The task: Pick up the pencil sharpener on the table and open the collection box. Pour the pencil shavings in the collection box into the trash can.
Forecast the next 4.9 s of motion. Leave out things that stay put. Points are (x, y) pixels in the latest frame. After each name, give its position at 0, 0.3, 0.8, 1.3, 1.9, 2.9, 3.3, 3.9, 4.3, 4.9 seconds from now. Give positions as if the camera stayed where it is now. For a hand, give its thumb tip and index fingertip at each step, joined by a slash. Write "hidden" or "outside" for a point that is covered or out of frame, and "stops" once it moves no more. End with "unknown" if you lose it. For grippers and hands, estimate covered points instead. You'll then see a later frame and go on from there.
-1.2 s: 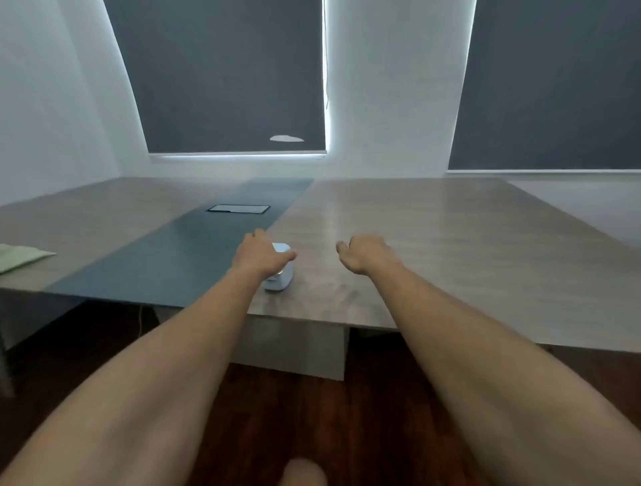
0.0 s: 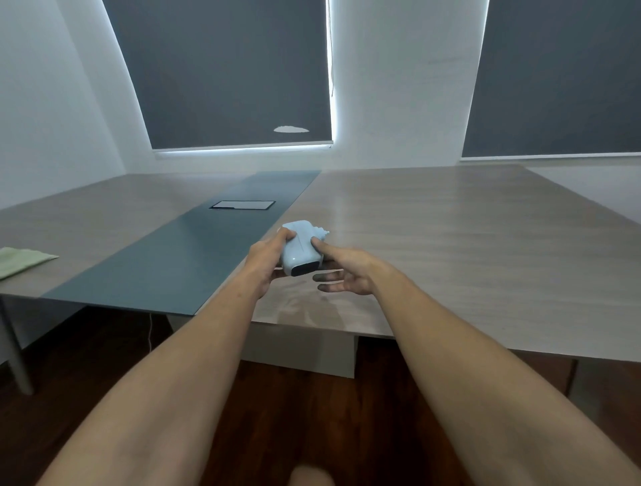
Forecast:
light blue pencil sharpener: (302, 248) (303, 246) (299, 249) (308, 262) (304, 256) stops
translucent blue shavings collection box: (309, 264) (310, 262) (340, 254) (355, 258) (431, 245) outside outside outside outside outside
left hand: (294, 234)/(295, 240) (296, 234)/(297, 237) (296, 243)/(287, 235) (312, 265)/(295, 246) (381, 219)/(360, 215) outside outside outside outside outside
right hand: (310, 242)/(310, 262) (314, 244)/(313, 256) (349, 247)/(349, 251) (361, 259)/(364, 250) (448, 243)/(448, 242) outside outside outside outside outside

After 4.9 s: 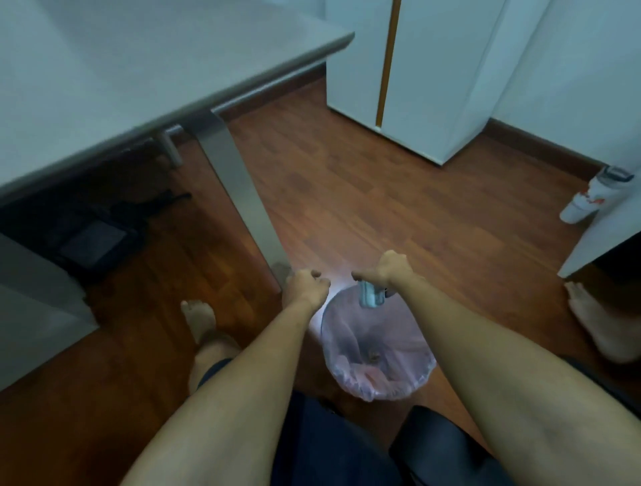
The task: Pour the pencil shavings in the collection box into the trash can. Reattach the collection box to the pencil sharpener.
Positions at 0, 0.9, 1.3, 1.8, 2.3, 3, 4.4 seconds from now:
translucent blue shavings collection box: (372, 293) (8, 63) outside outside outside outside hidden
left hand: (324, 279)/(320, 275) outside unknown
right hand: (349, 275)/(375, 285) outside/(9, 32) outside outside outside outside outside

